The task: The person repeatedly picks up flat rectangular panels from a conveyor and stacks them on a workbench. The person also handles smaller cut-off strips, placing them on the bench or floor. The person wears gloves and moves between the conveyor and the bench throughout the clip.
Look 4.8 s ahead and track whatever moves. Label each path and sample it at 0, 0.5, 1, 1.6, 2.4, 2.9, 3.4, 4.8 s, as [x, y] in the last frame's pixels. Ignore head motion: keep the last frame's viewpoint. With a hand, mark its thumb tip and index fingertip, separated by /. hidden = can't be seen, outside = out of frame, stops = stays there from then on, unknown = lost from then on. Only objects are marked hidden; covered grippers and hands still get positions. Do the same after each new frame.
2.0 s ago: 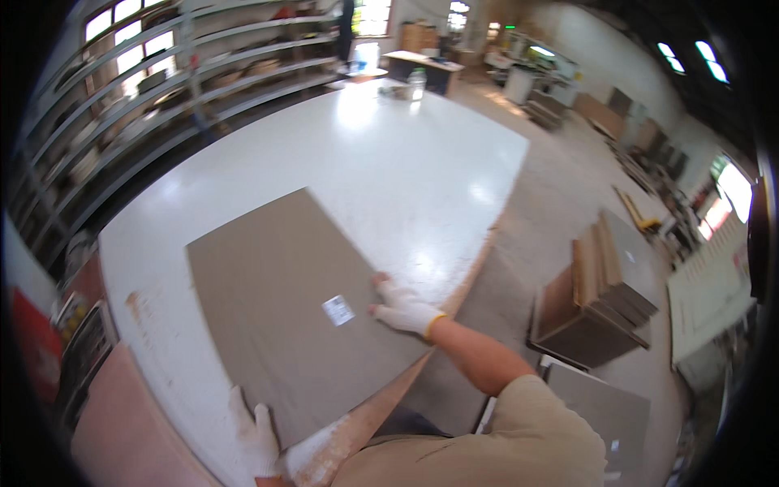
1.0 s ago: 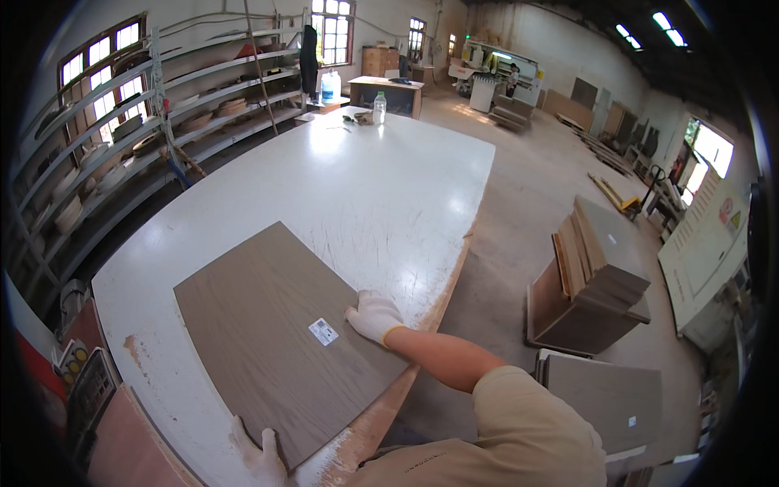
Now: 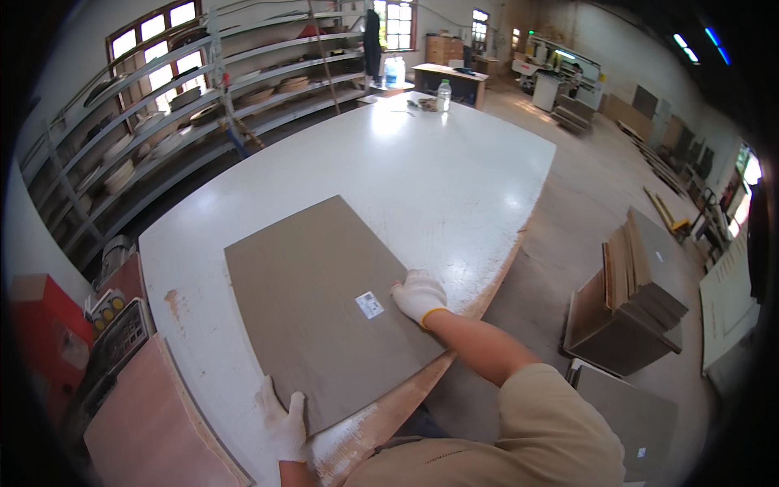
large grey-brown wood-grain panel: [329, 310] [321, 308] [316, 309] [318, 309] [328, 302] [311, 302] [311, 302] hidden
large grey-brown labelled panel: hidden hidden hidden hidden [110, 437] [110, 434] [153, 395] [306, 326]
left hand: [297, 397]/[266, 380] [311, 388]/[279, 372] [312, 384]/[281, 369] [312, 385]/[280, 368] [153, 441]/[144, 448] [214, 413]/[199, 421] [146, 449]/[158, 457] [276, 395]/[255, 379]
right hand: [398, 283]/[411, 281] [411, 273]/[423, 272] [413, 266]/[425, 264] [412, 266]/[425, 266] [412, 272]/[426, 265] [218, 397]/[223, 374] [233, 363]/[251, 359] [416, 307]/[424, 287]

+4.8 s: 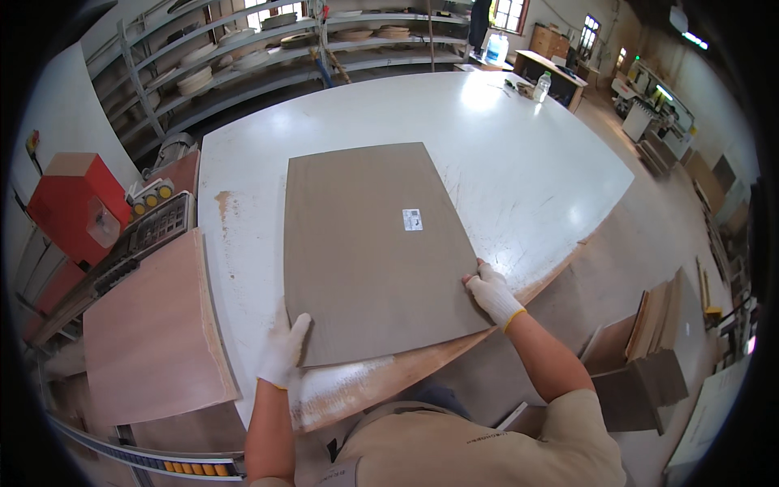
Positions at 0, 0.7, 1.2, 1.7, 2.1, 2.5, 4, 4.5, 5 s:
large grey-brown labelled panel: [375, 253] [366, 261] [403, 184] [370, 242] [374, 273] [384, 297] [655, 390] [672, 343] [669, 347]
left hand: [299, 318]/[283, 296] [252, 351]/[249, 340] [343, 266]/[323, 260] [316, 375]/[294, 391] [407, 358]/[386, 406] [450, 368]/[430, 375] [697, 335]/[685, 343] [690, 284]/[682, 288] [686, 277]/[678, 281]
right hand: [465, 278]/[477, 262] [451, 303]/[435, 298] [418, 261]/[415, 264] [383, 141]/[381, 144] [337, 158]/[342, 158] [365, 176]/[368, 175] [616, 459]/[596, 462] [675, 403]/[657, 413] [673, 396]/[660, 414]

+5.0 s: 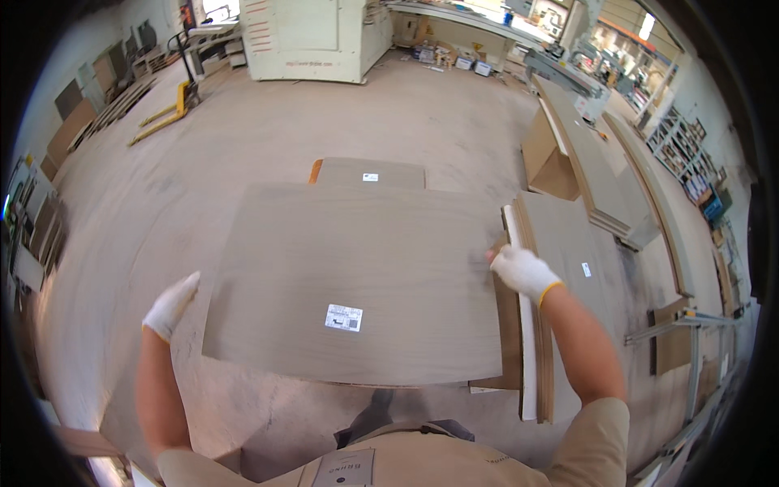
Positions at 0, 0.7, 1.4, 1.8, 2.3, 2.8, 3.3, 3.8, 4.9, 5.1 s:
large grey-brown labelled panel: [359, 282] [351, 277] [428, 272] [428, 272] [428, 272] hidden hidden hidden hidden hidden
left hand: [197, 281]/[207, 290] [216, 287]/[227, 288] unknown
right hand: [488, 264]/[498, 263] [484, 279]/[461, 281] [514, 385]/[528, 365] [580, 468]/[590, 465] outside outside outside outside outside outside

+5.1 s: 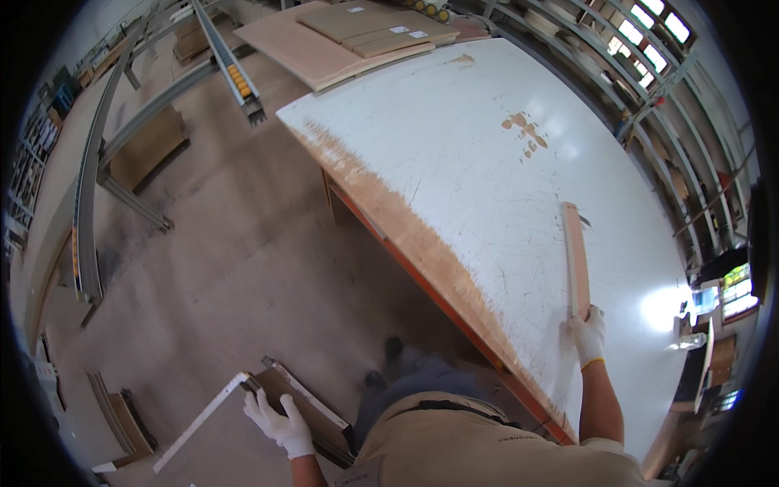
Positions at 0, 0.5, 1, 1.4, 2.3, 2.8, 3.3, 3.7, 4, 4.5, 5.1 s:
square grey-brown labelled panel: [347, 19] [347, 19] [347, 19] [365, 27] [400, 60] [466, 146] [489, 200] [488, 201] [493, 205] [484, 282] [484, 282]
narrow grey-brown labelled strip: [387, 35] [387, 35] [396, 37] [408, 45] [430, 114] [420, 195] [405, 167] [413, 157] [430, 173] [423, 212] [405, 227]
narrow grey-brown labelled strip: [405, 41] [405, 41] [411, 43] [424, 57] [449, 143] [403, 226] [373, 163] [383, 157] [405, 165] [402, 200] [386, 216]
wooden stick with a blade: [577, 262] [587, 257] [587, 257] [587, 257] [587, 257] [587, 257] [587, 257] [602, 247] [574, 246] [573, 374] [345, 299]
left hand: [282, 400]/[259, 391] [312, 187]/[299, 154] [369, 56]/[352, 41] [403, 74]/[395, 47] [385, 122]/[407, 95] [366, 172]/[406, 161] [399, 138]/[410, 115] [436, 148]/[445, 123] [464, 161]/[476, 135] [466, 197]/[492, 172] [453, 224]/[482, 218]
right hand: [574, 322]/[587, 308] [520, 288]/[533, 265] [497, 235]/[510, 218] [471, 86]/[476, 82] [496, 81]/[500, 102] [535, 231]/[522, 256] [560, 308]/[576, 315] [578, 297]/[593, 307] [546, 309]/[563, 321] [467, 393]/[508, 416] [293, 311]/[305, 332]

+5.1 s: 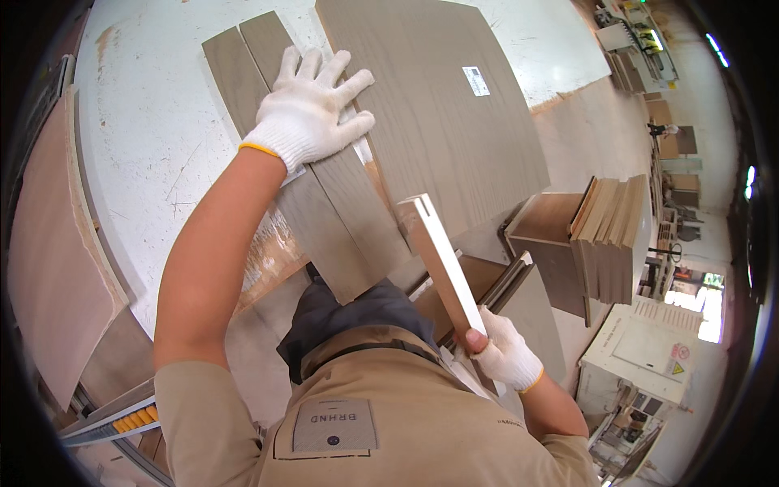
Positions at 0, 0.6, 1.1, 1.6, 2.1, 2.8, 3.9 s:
narrow grey-brown labelled strip: [338, 177] [346, 177] [334, 146] [340, 153] [327, 139] [283, 85] [546, 44]
narrow grey-brown labelled strip: [301, 195] [308, 197] [290, 187] [294, 192] [284, 183] [336, 203] [534, 41]
wooden stick with a blade: [446, 274] [494, 278] [432, 287] [442, 311] [527, 114] [494, 29] [472, 53]
left hand: [361, 115]/[360, 74] [362, 109]/[359, 71] [327, 98]/[298, 61] [331, 99]/[301, 58] [280, 147]/[225, 113] [314, 112]/[253, 85] [304, 204]/[260, 235]
right hand: [461, 331]/[455, 312] [512, 301]/[511, 301] [458, 339]/[447, 310] [464, 353]/[463, 329] [544, 169]/[555, 147] [506, 52]/[512, 43] [550, 65]/[547, 54]

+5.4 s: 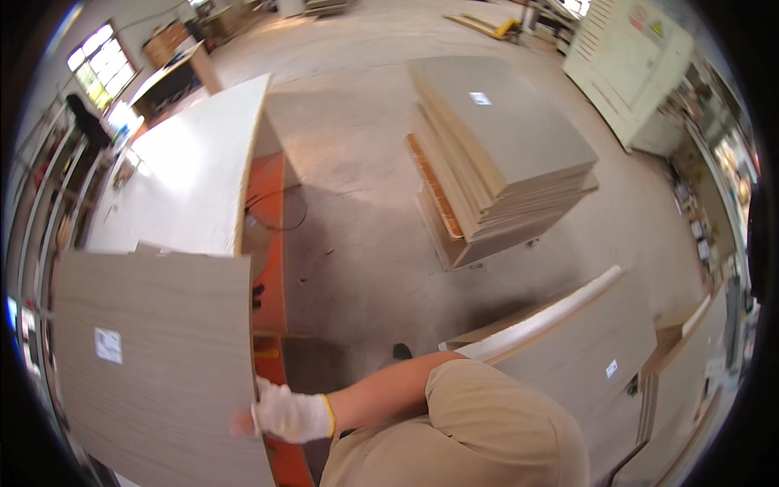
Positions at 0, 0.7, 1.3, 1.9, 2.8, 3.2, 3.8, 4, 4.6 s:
square grey-brown labelled panel: [158, 359] [590, 138] [599, 192] [538, 170] hidden hidden hidden hidden hidden
left hand: outside/[220, 471] [344, 195]/[352, 190] [436, 149]/[435, 125] [414, 162]/[414, 133] [471, 133]/[461, 109] [261, 260]/[229, 254] outside outside unknown
right hand: [227, 425]/[218, 395] [605, 223]/[605, 221] [604, 229]/[604, 230] [552, 208]/[552, 208] [595, 164]/[591, 162] unknown

